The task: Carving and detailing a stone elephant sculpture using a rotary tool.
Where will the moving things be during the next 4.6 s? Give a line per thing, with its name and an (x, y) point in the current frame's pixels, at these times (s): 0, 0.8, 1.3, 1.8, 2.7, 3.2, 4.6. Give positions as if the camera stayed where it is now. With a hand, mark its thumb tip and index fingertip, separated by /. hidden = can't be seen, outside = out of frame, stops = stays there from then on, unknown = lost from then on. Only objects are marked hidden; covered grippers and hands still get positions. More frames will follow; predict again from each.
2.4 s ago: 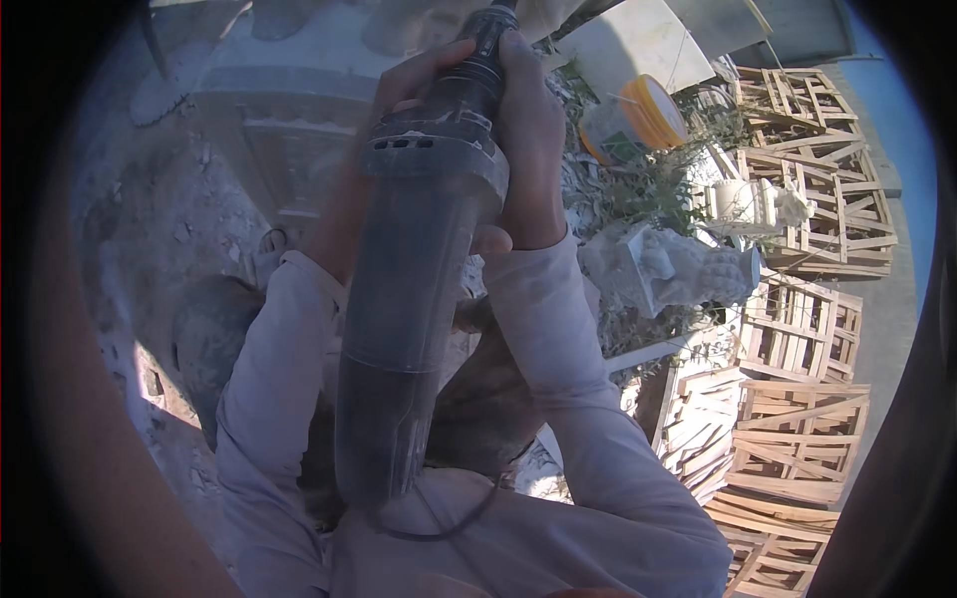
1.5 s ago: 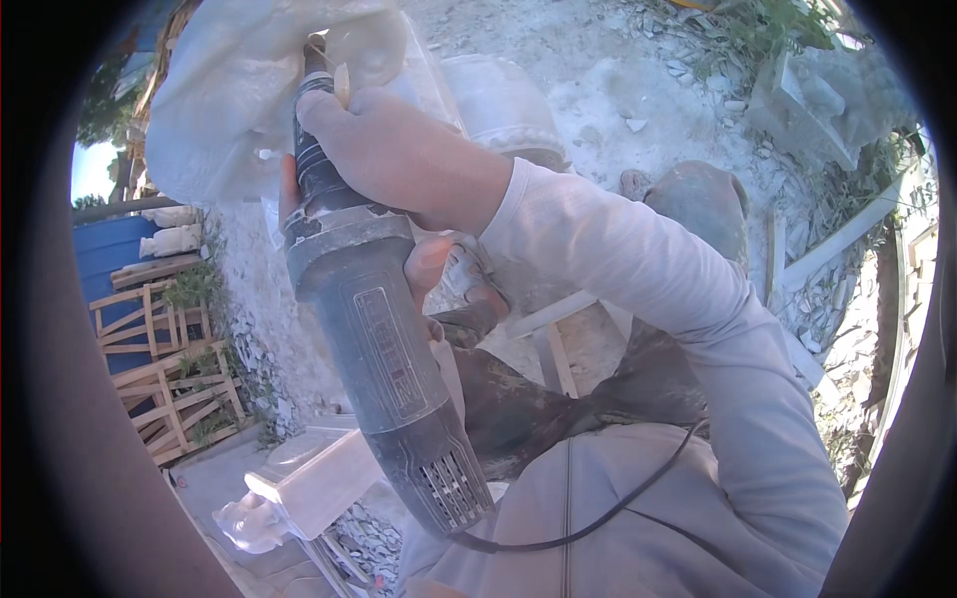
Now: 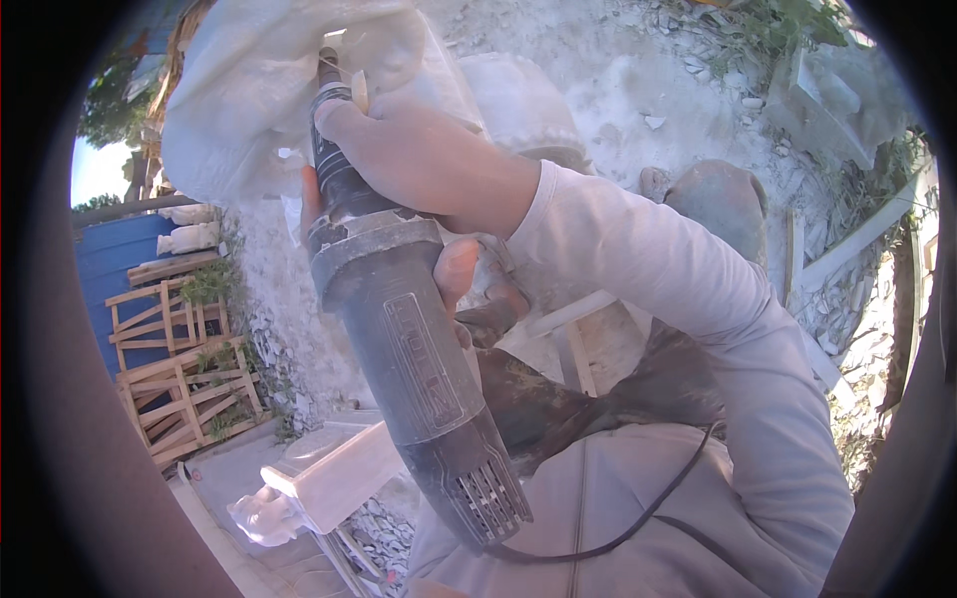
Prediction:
dark gray corded rotary grinder: (395, 311) (391, 283) (381, 285) (387, 279) (395, 291) (387, 296) (442, 303)
thin yellow hose: (360, 90) (353, 72) (347, 79) (350, 67) (356, 91) (352, 94) hidden
left hand: (488, 240)/(292, 156) (510, 198)/(316, 149) (480, 208)/(309, 157) (491, 205)/(314, 148) (511, 226)/(314, 162) (476, 223)/(296, 178) (474, 202)/(330, 174)
right hand: (326, 112)/(342, 159) (330, 100)/(336, 144) (320, 107)/(323, 148) (330, 104)/(340, 129) (326, 102)/(341, 155) (324, 111)/(343, 157) (359, 109)/(354, 153)

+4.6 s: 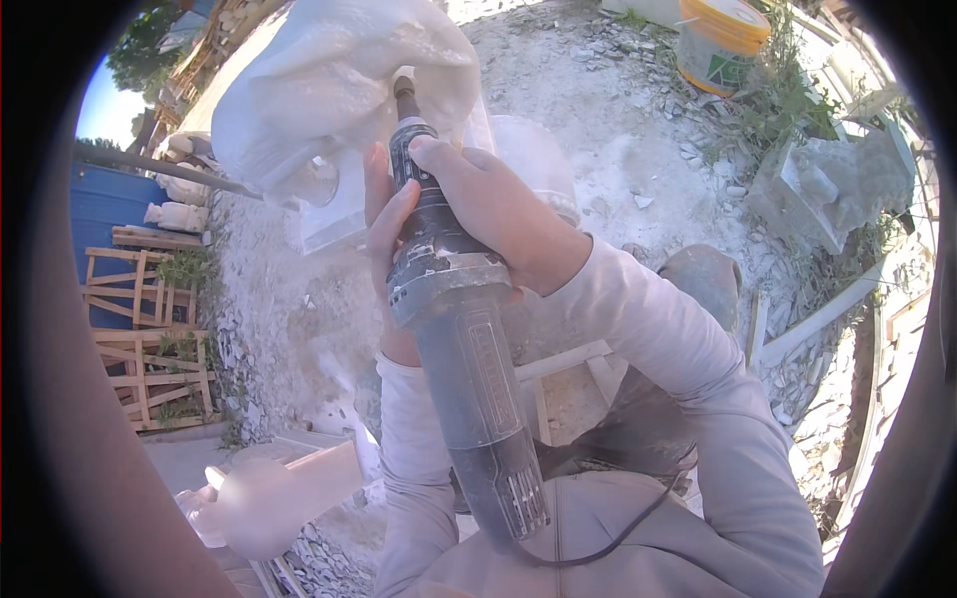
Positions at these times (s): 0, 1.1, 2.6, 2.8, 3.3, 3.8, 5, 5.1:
dark gray corded rotary grinder: (458, 329) (468, 416) (548, 346) (533, 375) (527, 349) (575, 421) (564, 403) (526, 383)
thin yellow hose: hidden (553, 312) (347, 255) (353, 269) (333, 258) (430, 284) (538, 118) (566, 92)
left hand: (502, 248)/(396, 193) (481, 309)/(457, 285) (448, 349)/(413, 307) (446, 360)/(411, 319) (432, 344)/(392, 297) (487, 374)/(456, 352) (566, 276)/(525, 257) (554, 246)/(501, 227)
right hand: (421, 143)/(398, 179) (507, 260)/(490, 277) (763, 437)/(754, 438) (703, 451)/(703, 454) unknown

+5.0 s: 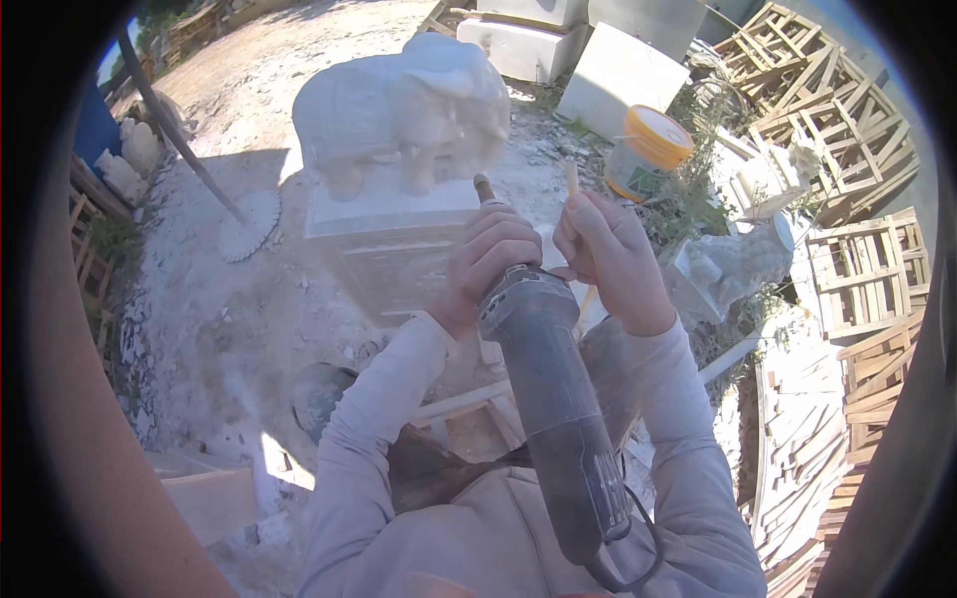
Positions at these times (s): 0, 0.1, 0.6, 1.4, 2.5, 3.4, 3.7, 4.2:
dark gray corded rotary grinder: (544, 366) (520, 350) (432, 318) (432, 269) stops
thin yellow hose: (573, 185) (586, 177) (490, 282) (498, 241) (496, 243) stops
left hand: (550, 282)/(536, 261) (549, 260)/(529, 239) (496, 212)/(465, 194) (478, 169)/(454, 154) (482, 168)/(460, 157) stops
right hand: (577, 199)/(572, 236) (562, 190)/(560, 226) (483, 190)/(460, 212) (475, 154)/(447, 162) (473, 165)/(456, 145) (467, 179)/(459, 150) (467, 182)/(459, 152) (473, 164)/(455, 160)

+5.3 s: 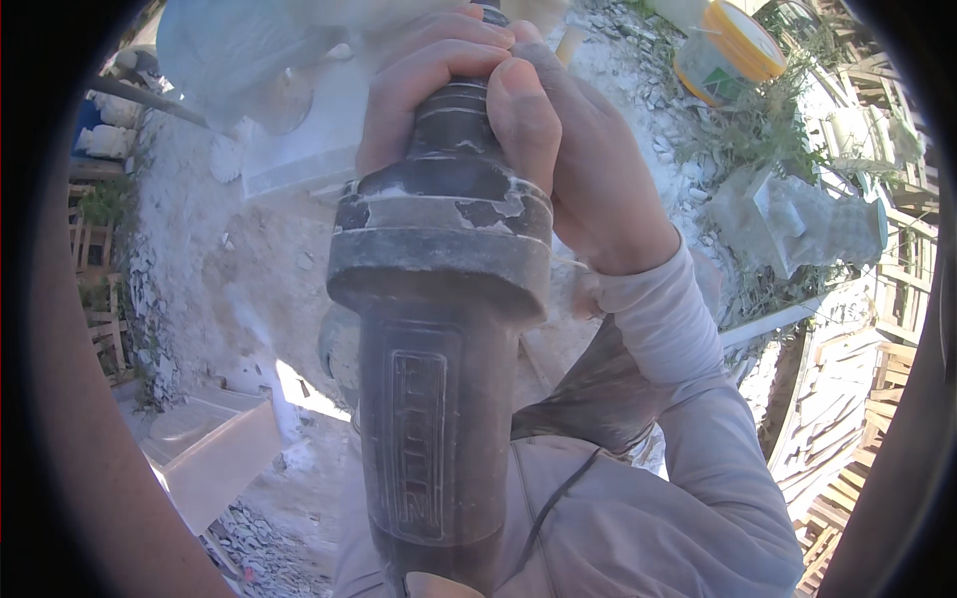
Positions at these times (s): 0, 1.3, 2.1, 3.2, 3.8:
dark gray corded rotary grinder: (438, 314) (434, 287) (423, 317) (425, 294) (429, 291)
thin yellow hose: (568, 48) (564, 40) (542, 60) (560, 47) (558, 52)
left hand: (551, 67)/(481, 48) (553, 70)/(492, 35) (518, 95)/(467, 58) (518, 73)/(478, 44) (524, 80)/(486, 44)
right hand: (481, 114)/(462, 55) (521, 32)/(469, 37) (476, 104)/(466, 48) (496, 60)/(465, 34) (500, 60)/(462, 52)

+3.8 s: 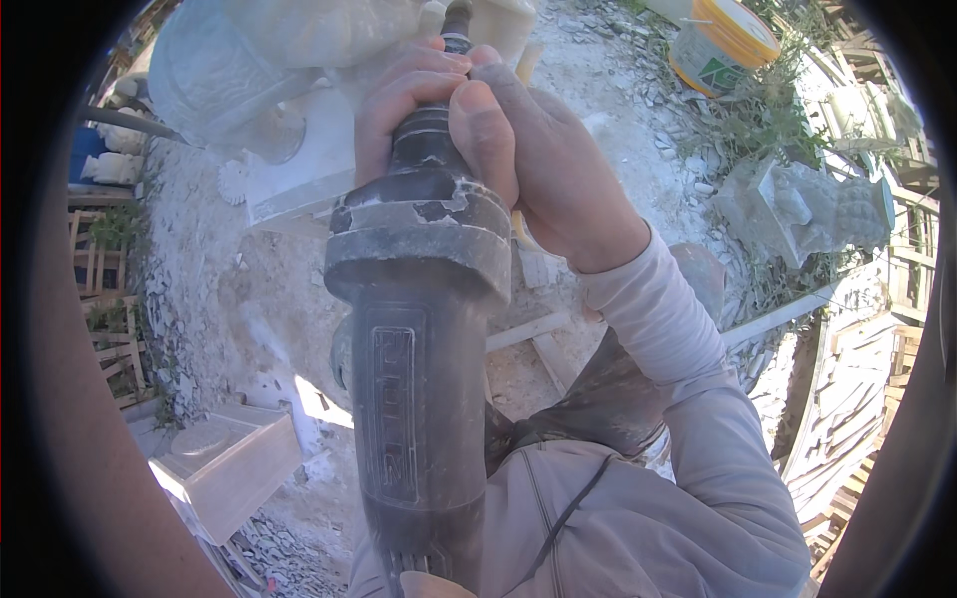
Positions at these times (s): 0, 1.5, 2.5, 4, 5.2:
dark gray corded rotary grinder: (419, 306) (409, 304) (444, 337) (414, 327) (410, 307)
thin yellow hose: (528, 63) hidden hidden (544, 93) (524, 57)
left hand: (487, 99)/(447, 68) (484, 87)/(447, 65) (524, 123)/(448, 86) (512, 111)/(433, 58) (487, 102)/(425, 53)
right hand: (468, 79)/(438, 72) (461, 94)/(437, 71) (502, 42)/(436, 94) (491, 103)/(446, 102) (465, 70)/(419, 84)

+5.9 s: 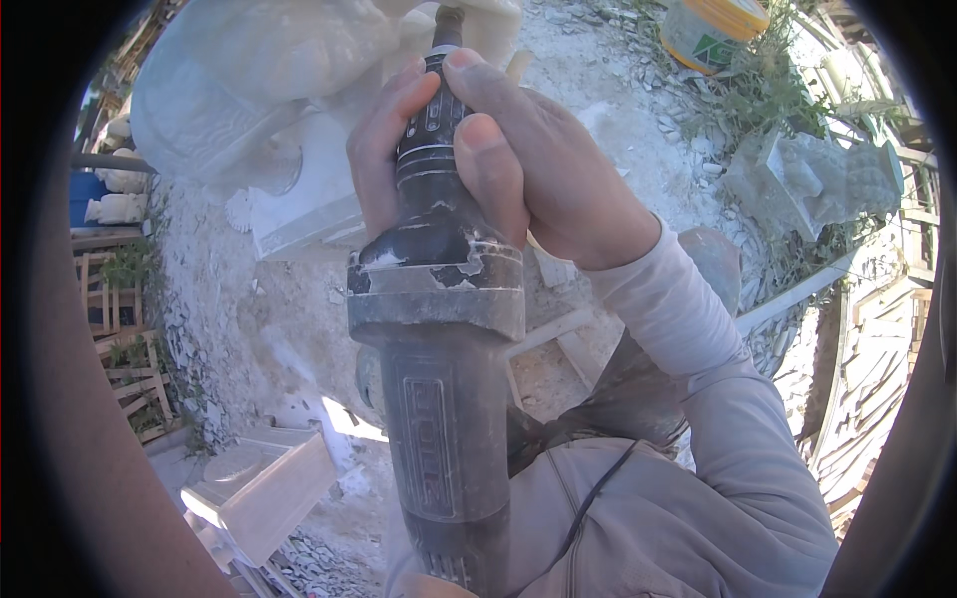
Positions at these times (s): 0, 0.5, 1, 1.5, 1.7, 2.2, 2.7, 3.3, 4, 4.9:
dark gray corded rotary grinder: (440, 338) (456, 343) (487, 309) (492, 324) (492, 329) (508, 356) (522, 299) (530, 339) (524, 384) (535, 275)
thin yellow hose: (517, 67) (523, 73) (538, 51) (532, 63) (537, 64) (548, 75) hidden hidden (577, 156) hidden
left hand: (487, 126)/(412, 77) (499, 136)/(421, 85) (506, 115)/(428, 70) (523, 128)/(432, 80) (521, 138)/(432, 86) (546, 151)/(443, 95) (508, 84)/(436, 63) (534, 131)/(459, 95) (494, 403)/(435, 292) (506, 260)/(548, 240)
right hand: (468, 60)/(425, 125) (489, 56)/(443, 122) (476, 68)/(455, 70) (472, 95)/(464, 74) (491, 115)/(475, 81) (482, 131)/(471, 74) (483, 63)/(475, 45) (517, 63)/(470, 93) (532, 142)/(487, 196) (508, 54)/(495, 106)

